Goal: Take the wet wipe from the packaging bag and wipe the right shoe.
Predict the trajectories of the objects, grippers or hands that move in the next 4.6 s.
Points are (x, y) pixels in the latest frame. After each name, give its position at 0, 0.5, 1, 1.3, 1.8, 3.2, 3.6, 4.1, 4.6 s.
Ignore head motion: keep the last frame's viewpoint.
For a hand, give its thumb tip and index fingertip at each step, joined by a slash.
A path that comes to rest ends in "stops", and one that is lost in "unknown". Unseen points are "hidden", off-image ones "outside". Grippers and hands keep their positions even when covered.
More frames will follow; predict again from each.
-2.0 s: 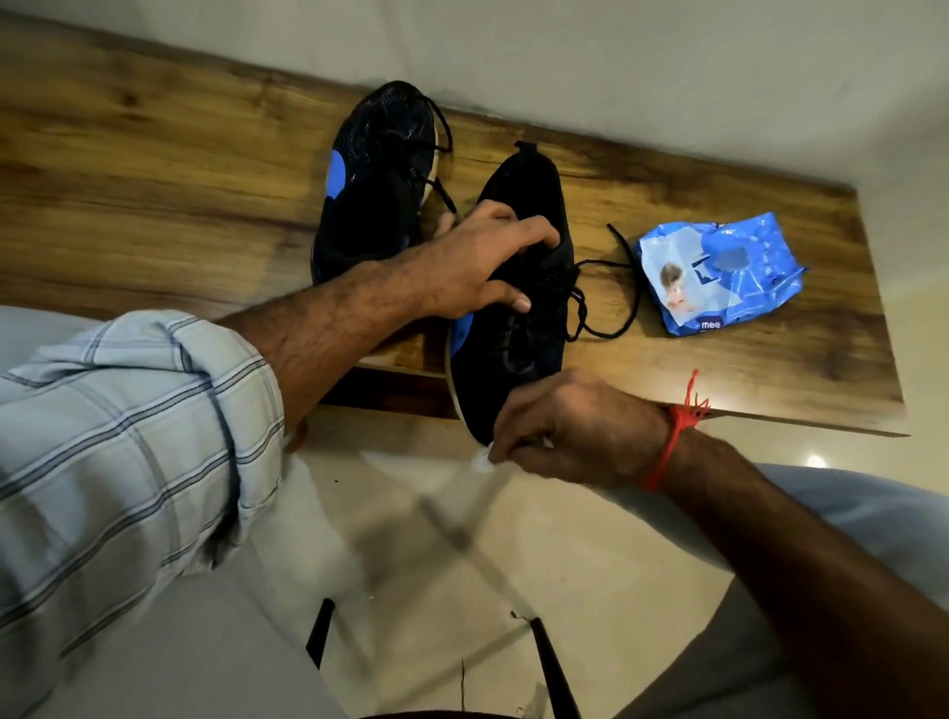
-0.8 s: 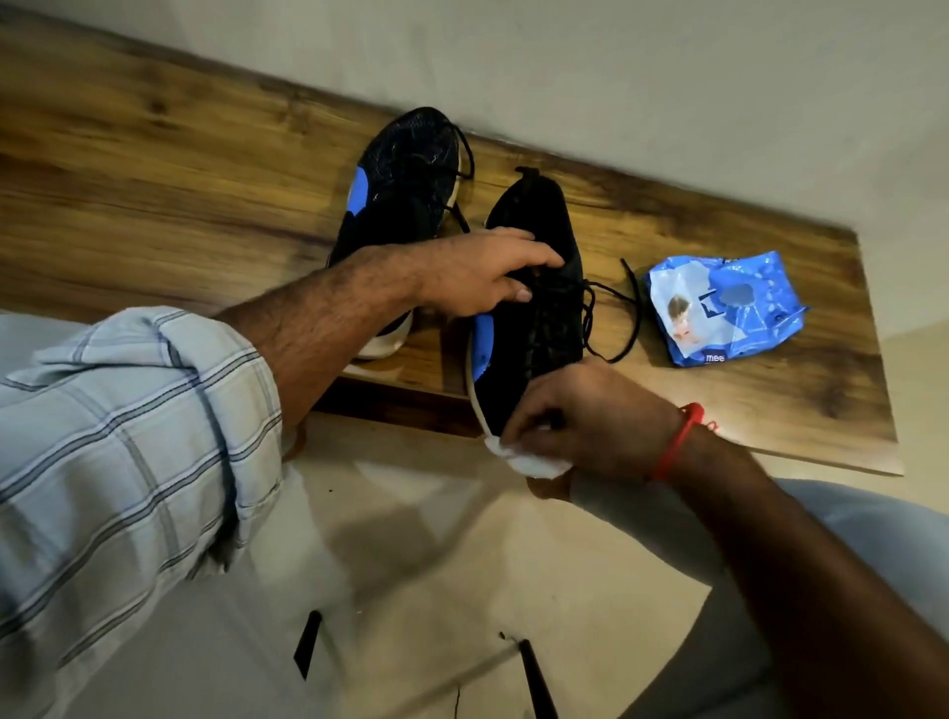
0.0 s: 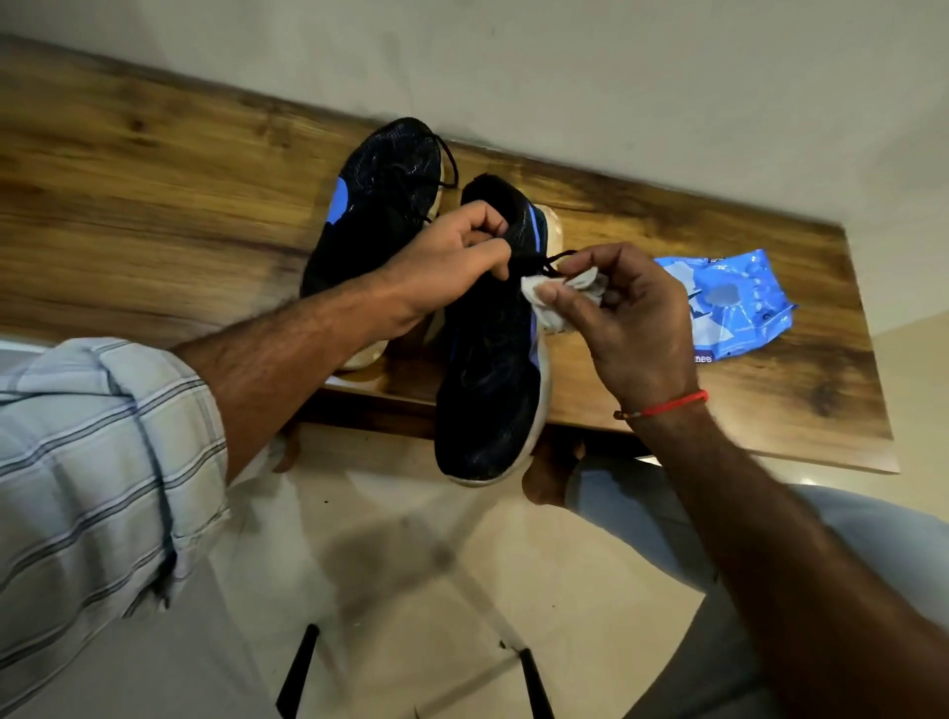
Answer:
black sneaker with blue stripe: (494, 329) (495, 336) (477, 307) (483, 318) (492, 311) (500, 298) stops
white wet wipe: (556, 297) (506, 363) (497, 335) (445, 396) (493, 364) (521, 299) (525, 322) (534, 264) (512, 302)
left hand: (503, 264)/(512, 247) (556, 287)/(529, 263) (536, 287)/(532, 231) (542, 296)/(540, 248) (542, 276)/(530, 232) (540, 242)/(539, 229) (531, 236)/(537, 233) (528, 226)/(537, 227) (524, 224)/(535, 231)
right hand: (544, 289)/(565, 268) (517, 375)/(495, 347) (516, 347)/(495, 321) (468, 395)/(449, 388) (511, 379)/(492, 372) (534, 282)/(528, 281) (536, 316)/(536, 316) (555, 254)/(548, 246) (532, 286)/(521, 280)

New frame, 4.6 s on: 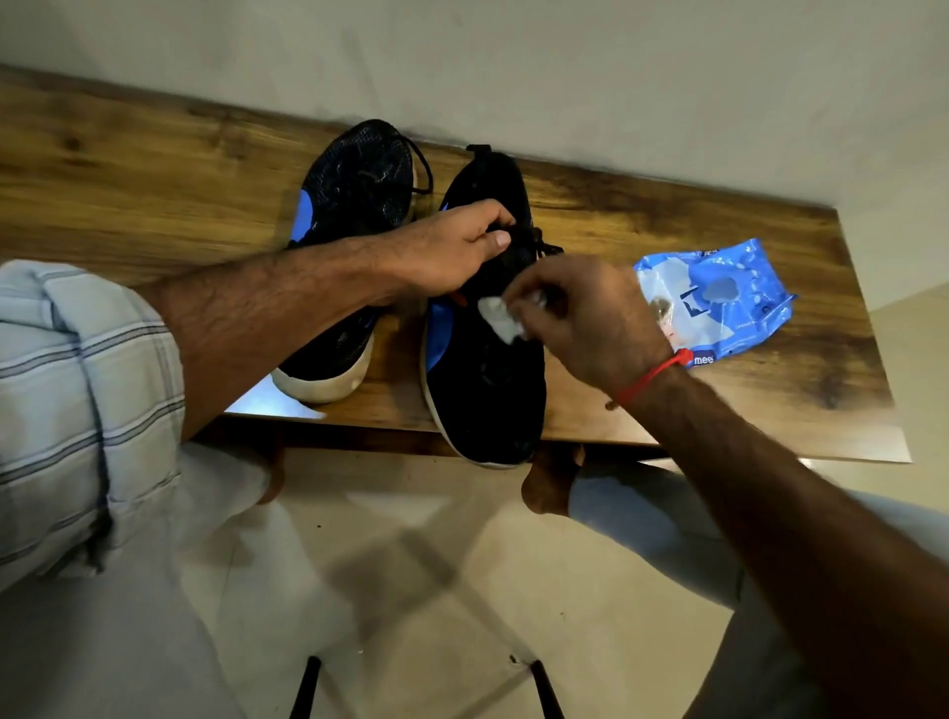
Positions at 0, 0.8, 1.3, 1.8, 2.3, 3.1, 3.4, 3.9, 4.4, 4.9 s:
white wet wipe: (500, 317) (492, 279) (502, 344) (503, 334) (490, 343) (553, 400) (528, 464) (477, 434) (472, 393) (494, 342)
left hand: (506, 230)/(518, 236) (506, 233)/(525, 232) (504, 233)/(521, 233) (505, 236)/(519, 229) (505, 235)/(518, 227) (531, 253)/(524, 225) (524, 253)/(518, 221) (523, 254)/(517, 223) (517, 255)/(503, 246) (513, 248)/(519, 246)
right hand: (520, 298)/(508, 292) (510, 282)/(506, 269) (515, 323)/(507, 323) (519, 318)/(514, 323) (508, 339)/(491, 332) (556, 384)/(541, 371) (529, 447)/(518, 451) (492, 432)/(484, 441) (476, 397)/(466, 389) (514, 347)/(516, 358)

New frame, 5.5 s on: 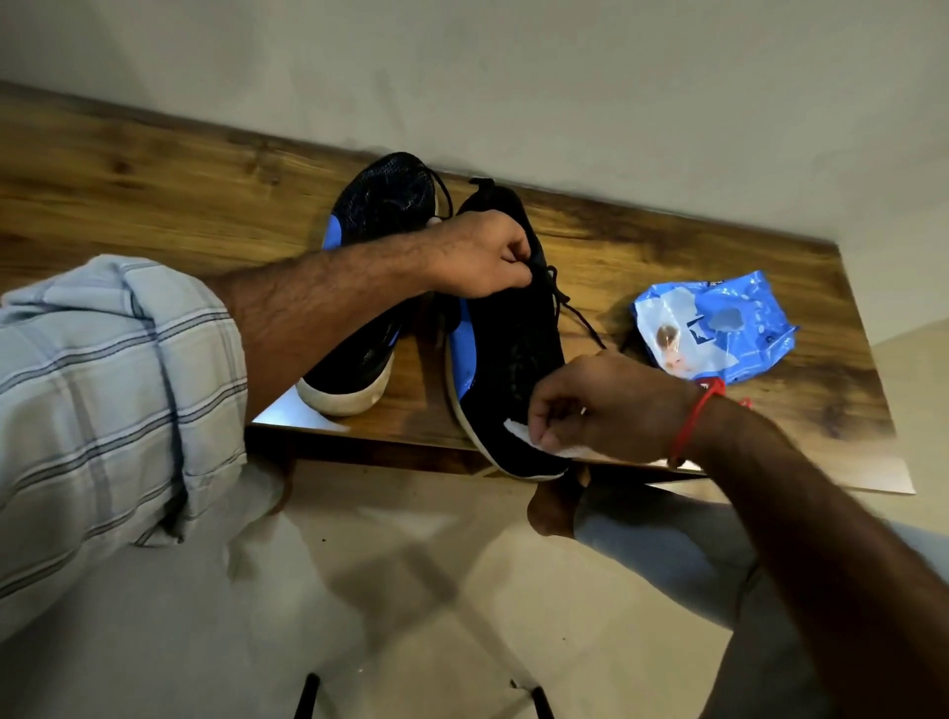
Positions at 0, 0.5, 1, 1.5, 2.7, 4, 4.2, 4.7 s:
black sneaker with blue stripe: (504, 329) (505, 314) (500, 375) (496, 358) (501, 352) (510, 346) (509, 348) (509, 357)
white wet wipe: (526, 434) (549, 274) (532, 314) (499, 373) (485, 409) (463, 467) (501, 392) (522, 381)
left hand: (531, 272)/(529, 263) (533, 215)/(547, 224) (547, 261)/(544, 282) (542, 259)/(534, 268) (543, 273)/(525, 269) (537, 264)/(523, 262) (539, 264)/(521, 265) (556, 274)/(538, 274)
right hand: (550, 438)/(540, 441) (569, 277)/(563, 249) (538, 313)/(536, 304) (514, 365)/(510, 361) (501, 395)/(495, 388) (493, 440)/(476, 442) (516, 385)/(507, 379) (543, 375)/(515, 368)

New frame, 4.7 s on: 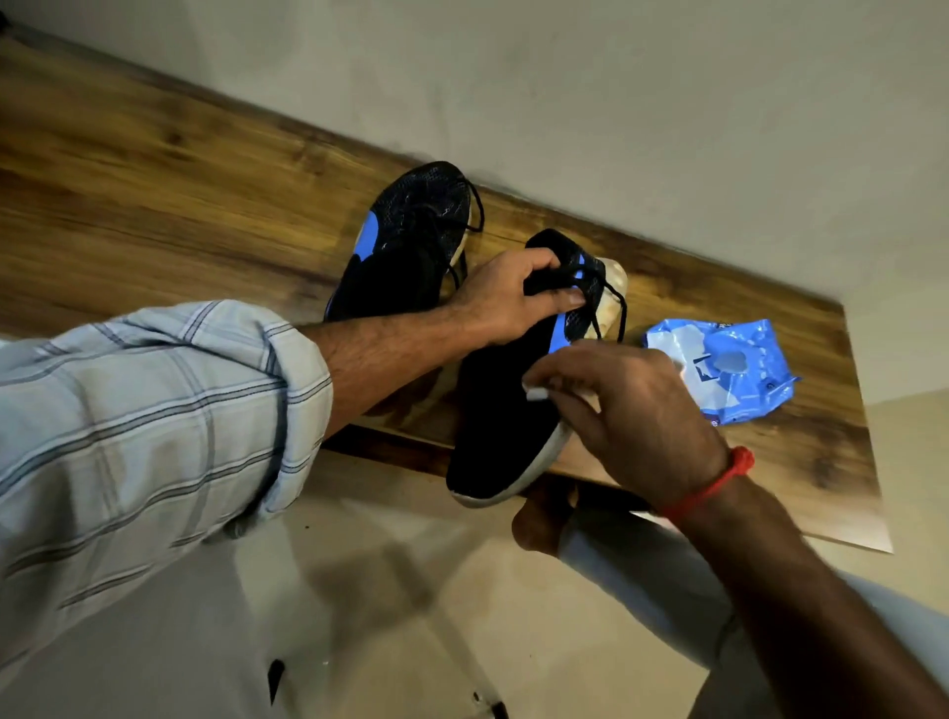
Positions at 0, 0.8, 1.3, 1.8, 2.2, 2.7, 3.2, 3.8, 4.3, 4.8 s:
black sneaker with blue stripe: (522, 368) (528, 369) (518, 392) (514, 393) (520, 388) (498, 393) (501, 374) (504, 376) (512, 367) (488, 393)
white wet wipe: (537, 391) (455, 492) (535, 359) (499, 417) (462, 448) (565, 324) (621, 301) hidden hidden (666, 330)
left hand: (579, 295)/(560, 292) (577, 296)/(568, 293) (570, 288)/(572, 304) (580, 302)/(577, 319) (593, 304)/(584, 325) (574, 289)/(573, 307) (594, 263)/(570, 304) (607, 273)/(583, 320) (610, 256)/(595, 305) (580, 266)/(573, 347)
right hand: (558, 388)/(532, 378) (484, 483)/(463, 494) (556, 342)/(538, 335) (518, 435)/(496, 431) (479, 459)/(461, 460) (570, 334)/(574, 317) (632, 298)/(627, 284) (584, 332)/(570, 318) (619, 323)/(606, 309) (669, 303)/(655, 290)

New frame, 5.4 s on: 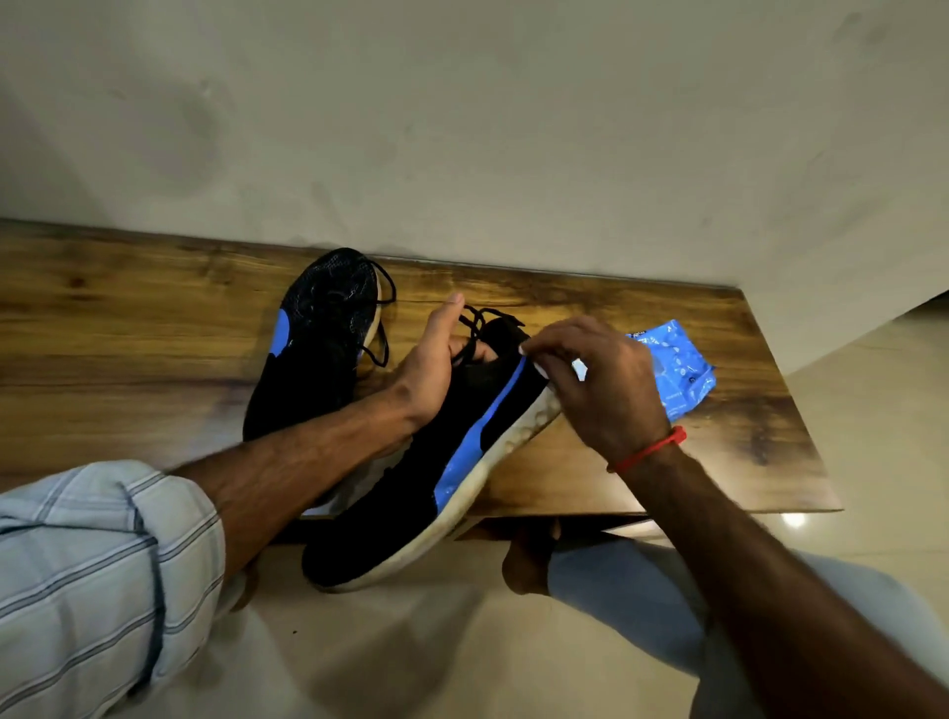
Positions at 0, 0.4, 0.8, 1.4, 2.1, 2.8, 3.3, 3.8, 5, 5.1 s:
black sneaker with blue stripe: (437, 452) (426, 457) (438, 444) (477, 478) (477, 481) (492, 471) (494, 442) (498, 440) (484, 461) (482, 460)
white wet wipe: (531, 356) (551, 338) (571, 321) (497, 379) (455, 420) (495, 422) (493, 449) (491, 473) (468, 407) (488, 393)
left hand: (461, 294)/(498, 372) (458, 289)/(496, 376) (460, 285)/(503, 374) (474, 294)/(510, 402) (479, 290)/(511, 400) (508, 365)/(507, 386) (499, 356)/(509, 371) (501, 358)/(505, 375) (479, 284)/(515, 382) (483, 287)/(516, 384)
right hand: (547, 349)/(529, 340) (529, 361)/(509, 353) (579, 319)/(567, 311) (503, 381)/(490, 368) (470, 418)/(448, 418) (490, 418)/(479, 410) (492, 513)/(475, 529) (509, 472)/(489, 475) (477, 399)/(469, 394) (494, 377)/(485, 375)

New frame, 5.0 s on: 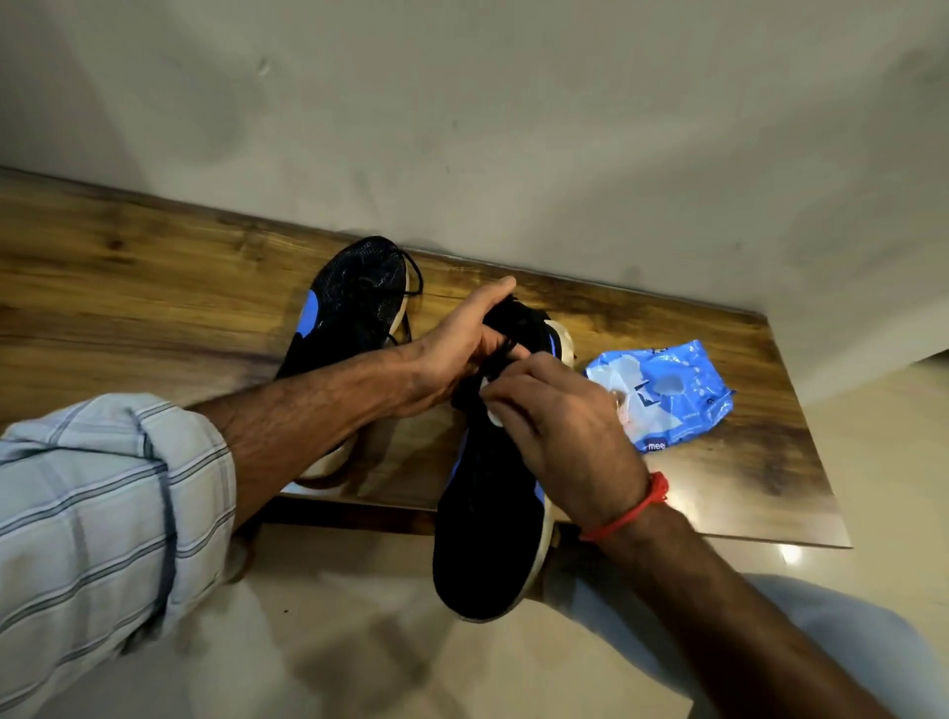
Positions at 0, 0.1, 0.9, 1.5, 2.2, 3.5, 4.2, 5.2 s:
black sneaker with blue stripe: (500, 460) (499, 458) (484, 462) (480, 468) (496, 389) (502, 385) (602, 358) (568, 388)
white wet wipe: (491, 403) (512, 392) (553, 369) (524, 376) (623, 318) (587, 318) (664, 265) (599, 302)
left hand: (513, 282)/(537, 384) (517, 286)/(540, 386) (515, 283)/(528, 391) (532, 285)/(537, 390) (537, 325)/(558, 318) (574, 302)/(591, 283) (593, 349)/(664, 333) (582, 320)/(601, 331)
right hand: (501, 396)/(493, 391) (519, 376)/(510, 373) (552, 369)/(548, 348) (535, 374)/(521, 363) (639, 307)/(625, 290) (589, 317)/(593, 287) (693, 264)/(674, 252) (624, 311)/(607, 299)

